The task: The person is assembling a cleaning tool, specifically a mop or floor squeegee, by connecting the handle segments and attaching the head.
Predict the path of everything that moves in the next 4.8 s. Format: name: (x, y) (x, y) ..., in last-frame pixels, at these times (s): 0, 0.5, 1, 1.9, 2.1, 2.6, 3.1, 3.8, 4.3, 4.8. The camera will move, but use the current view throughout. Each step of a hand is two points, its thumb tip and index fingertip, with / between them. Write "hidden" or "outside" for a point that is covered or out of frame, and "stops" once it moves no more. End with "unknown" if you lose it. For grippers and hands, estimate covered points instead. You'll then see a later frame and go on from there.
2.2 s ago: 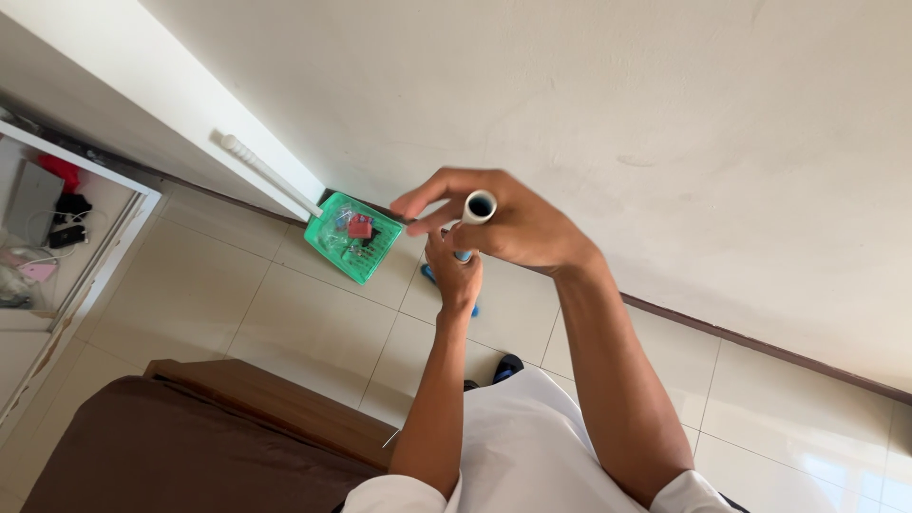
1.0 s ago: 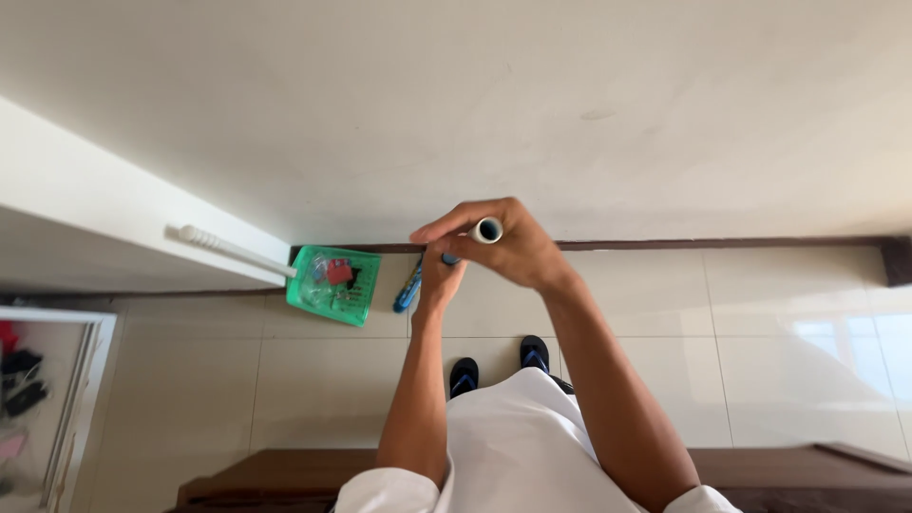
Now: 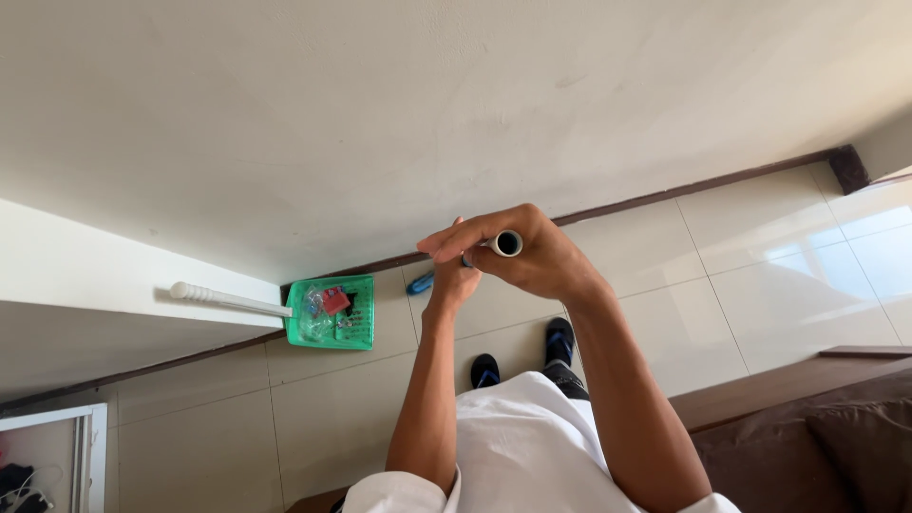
blue long-handled broom: (469, 261) (479, 261) (512, 259) (551, 230) (531, 232) (480, 250) (507, 241) (556, 221) (501, 232) (509, 236)
left hand: (482, 249)/(484, 242) (493, 244)/(483, 238) (523, 245)/(515, 239) (551, 246)/(556, 241) (545, 253)/(551, 239) (494, 264)/(491, 265) (515, 242)/(530, 228) (552, 230)/(545, 210) (493, 242)/(494, 210) (518, 238)/(511, 235)
right hand: (473, 258)/(441, 257) (470, 240)/(447, 229) (504, 231)/(486, 217) (536, 222)/(525, 182) (513, 233)/(488, 196) (452, 173)/(445, 154) (500, 152)/(502, 132) (545, 160)/(525, 141) (498, 175)/(480, 159) (471, 183)/(446, 171)

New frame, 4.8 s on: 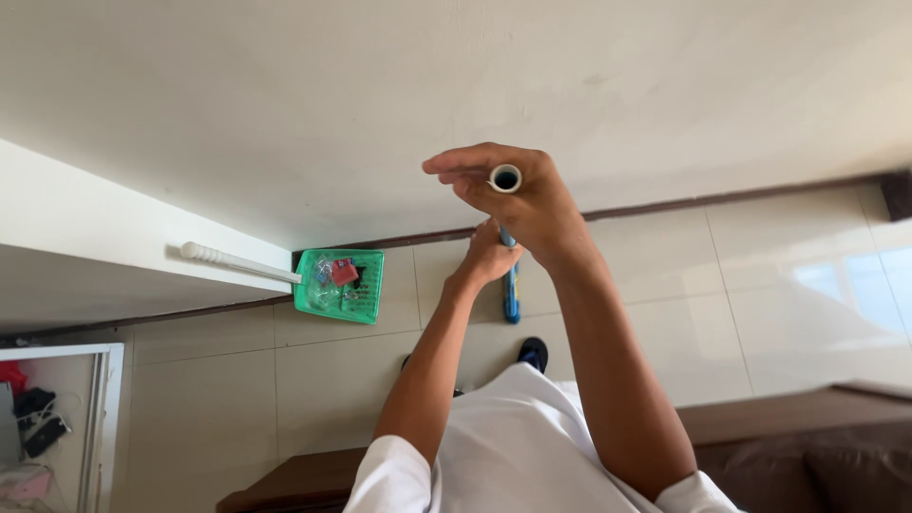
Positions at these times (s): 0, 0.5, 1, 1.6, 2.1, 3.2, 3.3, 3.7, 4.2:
blue long-handled broom: (507, 238) (373, 293) (274, 261) (271, 270) (266, 275) (292, 284) (285, 298) (207, 381) (80, 480)
left hand: (522, 237)/(516, 233) (409, 252)/(405, 258) (322, 269)/(337, 258) (320, 276)/(335, 253) (319, 279)/(340, 268) (350, 269)/(349, 246) (343, 278)/(345, 254) (267, 337)/(257, 317) (157, 426)/(99, 414)
right hand: (462, 186)/(437, 171) (262, 222)/(230, 203) (182, 231)/(145, 211) (181, 240)/(142, 213) (170, 241)/(132, 219) (183, 244)/(149, 229) (171, 261)/(134, 244) (73, 393)/(18, 388) outside

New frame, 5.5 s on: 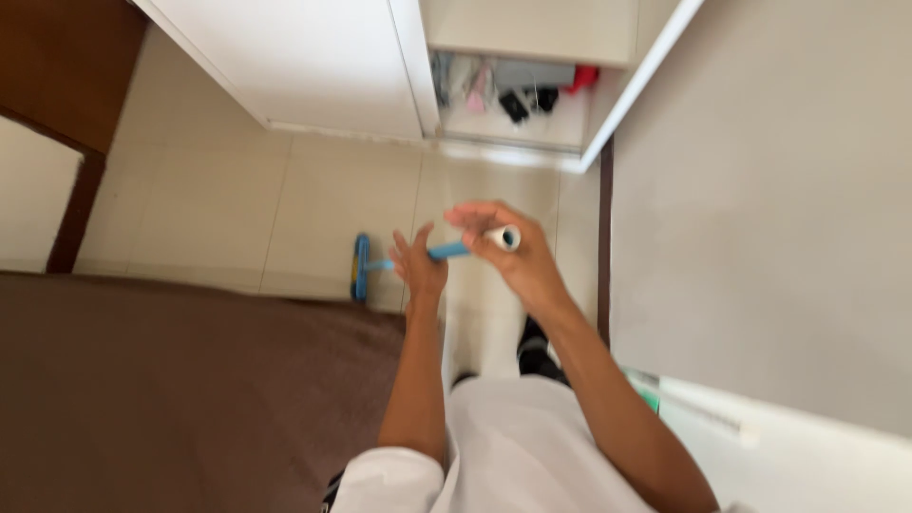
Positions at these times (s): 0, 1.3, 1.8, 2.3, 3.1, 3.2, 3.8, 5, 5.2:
blue long-handled broom: (440, 252) (490, 201) (547, 226) (504, 254) (643, 302) (646, 300) (648, 300) (439, 213) (379, 200)
left hand: (439, 258)/(429, 224) (480, 223)/(483, 193) (549, 243)/(557, 213) (507, 258)/(519, 233) (622, 300)/(642, 275) (621, 296)/(647, 273) (626, 290)/(630, 268) (445, 205)/(438, 188) (390, 196)/(378, 182)
right hand: (465, 236)/(458, 212) (528, 147)/(515, 129) (570, 180)/(558, 147) (540, 238)/(536, 199) (718, 299)/(717, 252) (732, 299)/(733, 248) (720, 305)/(704, 281) (460, 189)/(438, 152) (386, 170)/(363, 143)

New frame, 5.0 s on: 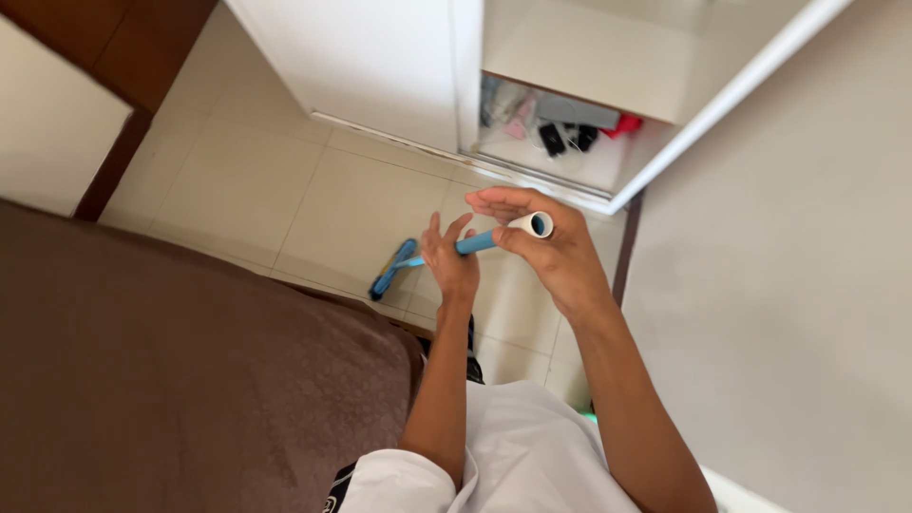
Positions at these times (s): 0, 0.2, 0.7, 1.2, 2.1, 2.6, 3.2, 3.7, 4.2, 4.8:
blue long-handled broom: (467, 245) (411, 220) (384, 185) (447, 139) (518, 158) (554, 158) (636, 241) (677, 249) (661, 168) (679, 156)
left hand: (472, 233)/(468, 216) (419, 213)/(410, 198) (399, 188)/(386, 179) (478, 174)/(479, 153) (533, 194)/(538, 168) (552, 183)/(565, 168) (624, 268)/(638, 247) (657, 263)/(687, 255) (636, 200)/(664, 185) (651, 215)/(677, 201)
right hand: (498, 236)/(482, 197) (427, 202)/(411, 171) (369, 131)/(370, 106) (413, 59)/(406, 20) (535, 80)/(533, 60) (581, 102)/(582, 84) (690, 183)/(692, 158) (755, 218)/(772, 194) (736, 123)/(747, 97) (746, 81)/(778, 38)

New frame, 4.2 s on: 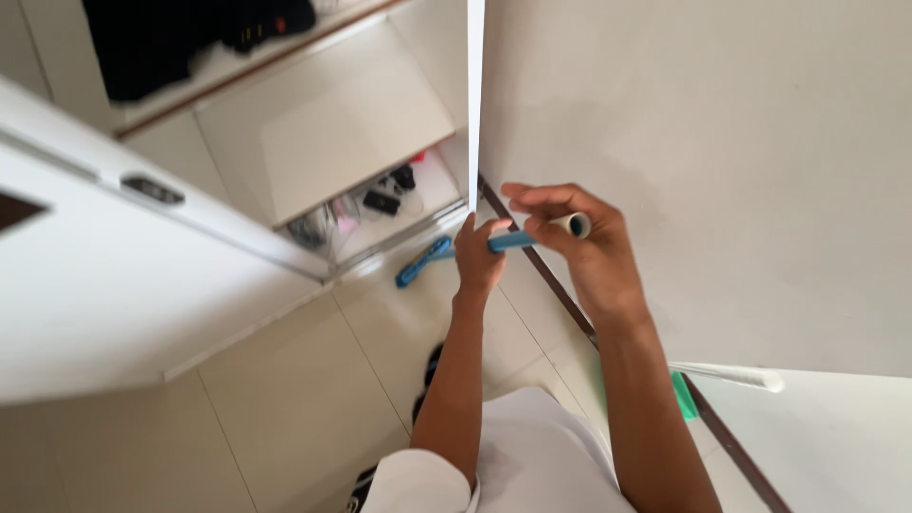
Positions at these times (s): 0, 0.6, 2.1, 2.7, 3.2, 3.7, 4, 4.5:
blue long-handled broom: (500, 242) (502, 221) (621, 329) (609, 327) (518, 240) (502, 275) (505, 286) (509, 298)
left hand: (498, 246)/(506, 220) (519, 248)/(527, 221) (603, 335)/(621, 320) (601, 336)/(609, 326) (527, 265)/(541, 256) (509, 307)/(535, 292) (516, 317)/(535, 306) (513, 307)/(527, 304)
right hand: (533, 225)/(522, 202) (506, 186)/(496, 137) (692, 334)/(703, 284) (672, 309)/(679, 269) (541, 204)/(555, 166) (502, 233)/(523, 202) (493, 245)/(523, 207) (543, 288)/(575, 276)

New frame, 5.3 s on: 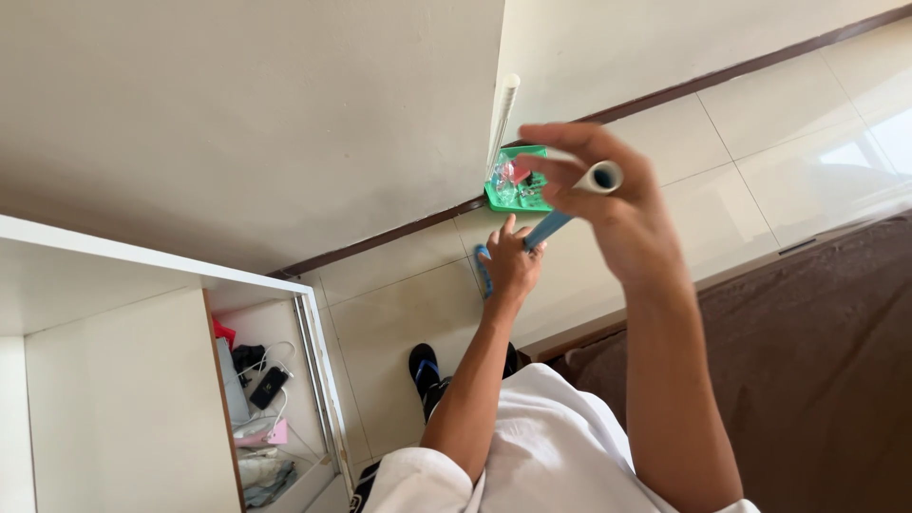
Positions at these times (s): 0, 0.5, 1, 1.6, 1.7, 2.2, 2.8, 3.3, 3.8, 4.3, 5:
blue long-handled broom: (536, 238) (543, 244) (638, 235) (652, 253) (654, 246) (641, 230) (498, 211) (545, 196) (495, 181) (533, 190) (665, 162)
left hand: (544, 244)/(540, 239) (539, 254)/(535, 247) (630, 250)/(623, 238) (646, 266)/(639, 259) (645, 255)/(645, 244) (630, 247)/(635, 234) (501, 224)/(499, 206) (548, 213)/(560, 200) (506, 195)/(522, 187) (546, 210)/(556, 202) (647, 189)/(659, 179)
right hand: (554, 197)/(536, 142) (605, 181)/(598, 130) (710, 194)/(698, 127) (728, 206)/(717, 146) (711, 223)/(690, 167) (762, 181)/(763, 108) (536, 168)/(523, 131) (568, 154)/(552, 100) (531, 102)/(562, 77) (548, 138)/(571, 74) (773, 89)/(831, 35)

